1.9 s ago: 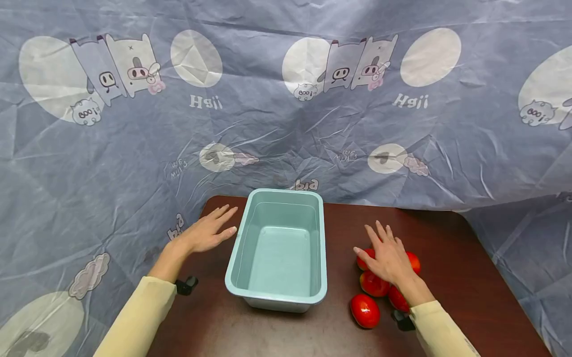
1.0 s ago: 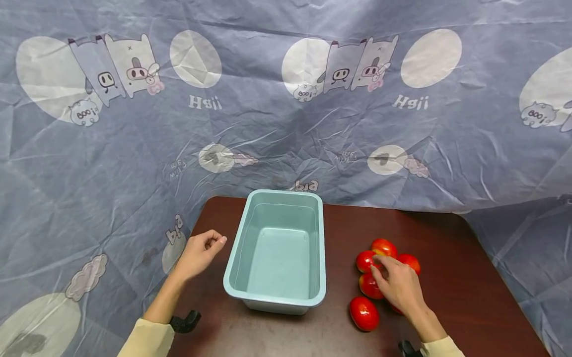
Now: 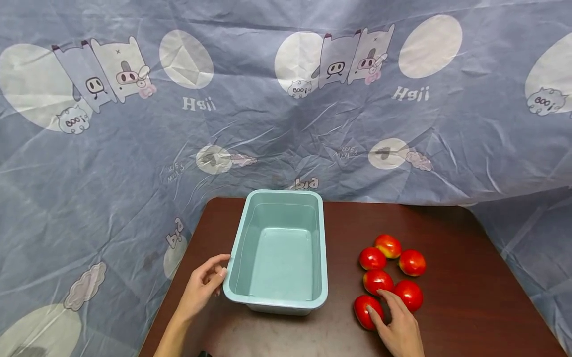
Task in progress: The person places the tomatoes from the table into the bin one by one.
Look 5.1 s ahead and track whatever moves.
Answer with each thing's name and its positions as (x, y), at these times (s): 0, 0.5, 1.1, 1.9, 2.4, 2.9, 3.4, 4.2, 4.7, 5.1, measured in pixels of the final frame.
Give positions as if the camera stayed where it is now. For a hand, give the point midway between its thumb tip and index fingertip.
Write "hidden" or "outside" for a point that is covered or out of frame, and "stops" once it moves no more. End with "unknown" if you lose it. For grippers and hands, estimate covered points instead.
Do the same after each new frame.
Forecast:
red tomato: (367, 311) (368, 312) (368, 311) (366, 311) (361, 303) (359, 287) (354, 273) (323, 264) (308, 259) (254, 290)
right hand: (379, 300) (373, 306) (370, 309) (369, 309) (364, 301) (363, 284) (358, 270) (327, 261) (311, 258) (315, 257)

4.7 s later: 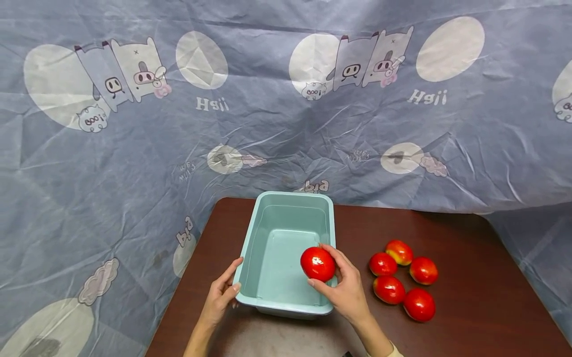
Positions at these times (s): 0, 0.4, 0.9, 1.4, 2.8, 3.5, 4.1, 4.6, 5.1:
red tomato: (318, 264) (263, 292) stops
red tomato: (418, 304) (418, 304) (418, 304) (418, 304) (417, 306) (414, 294) (388, 286) (358, 275) (326, 273)
right hand: (321, 263) (325, 262) (353, 266) (397, 280) (427, 302) (420, 288) (395, 281) (368, 270) (339, 269)

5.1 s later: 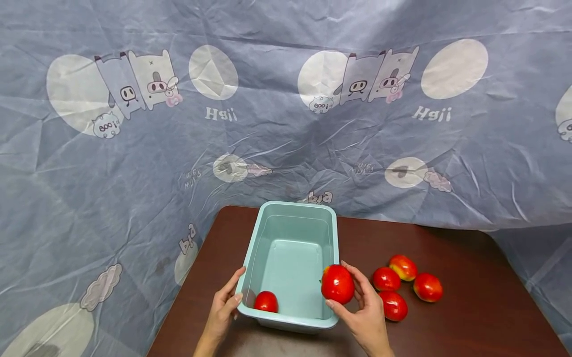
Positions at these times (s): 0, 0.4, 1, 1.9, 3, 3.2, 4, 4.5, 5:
red tomato: (337, 284) (308, 246) stops
red tomato: (393, 305) (393, 305) (393, 305) (390, 305) (380, 286) (376, 279) (341, 280) (296, 307) (296, 307)
right hand: (344, 280) (346, 284) (407, 299) (402, 301) (390, 284) (386, 277) (350, 276) (341, 279) (354, 274)

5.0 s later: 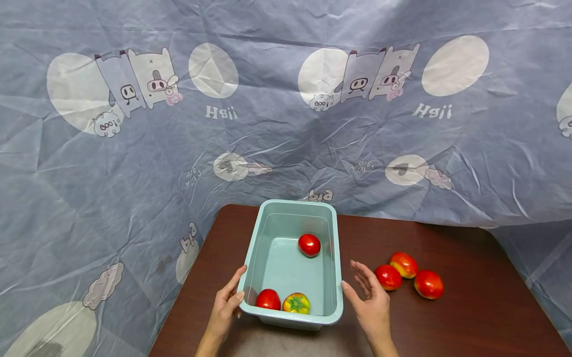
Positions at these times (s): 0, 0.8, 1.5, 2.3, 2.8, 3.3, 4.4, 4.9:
red tomato: (388, 278) (386, 277) (386, 277) (371, 256) (351, 252) (321, 266) (283, 255) (283, 255)
right hand: (356, 272) (394, 279) (392, 276) (379, 254) (358, 250) (344, 255) (442, 267) (448, 277)

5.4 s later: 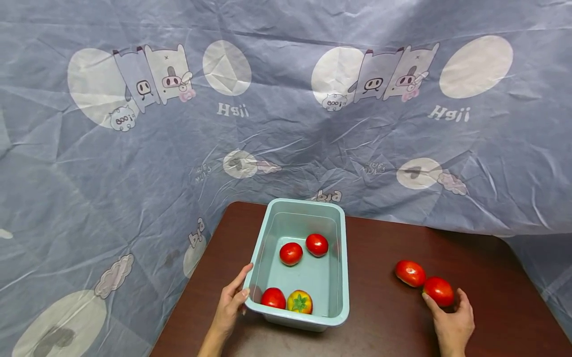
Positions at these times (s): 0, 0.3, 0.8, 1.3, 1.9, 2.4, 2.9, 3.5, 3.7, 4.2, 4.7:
red tomato: (438, 292) (438, 292) (434, 291) (425, 278) (387, 264) (366, 258) (348, 260) (305, 262) stops
right hand: (451, 292) (448, 294) (444, 292) (433, 279) (397, 267) (379, 261) (361, 264) (371, 264) (380, 266) (400, 272) (423, 274)

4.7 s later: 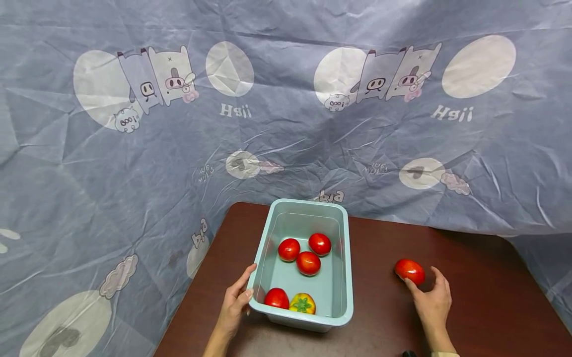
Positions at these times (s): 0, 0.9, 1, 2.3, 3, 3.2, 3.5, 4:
red tomato: (409, 272) (409, 273) (407, 274) (368, 248) (311, 282) stops
right hand: (427, 274) (419, 274) (417, 274) (379, 248) (359, 254) (360, 255) (359, 256) (367, 254)

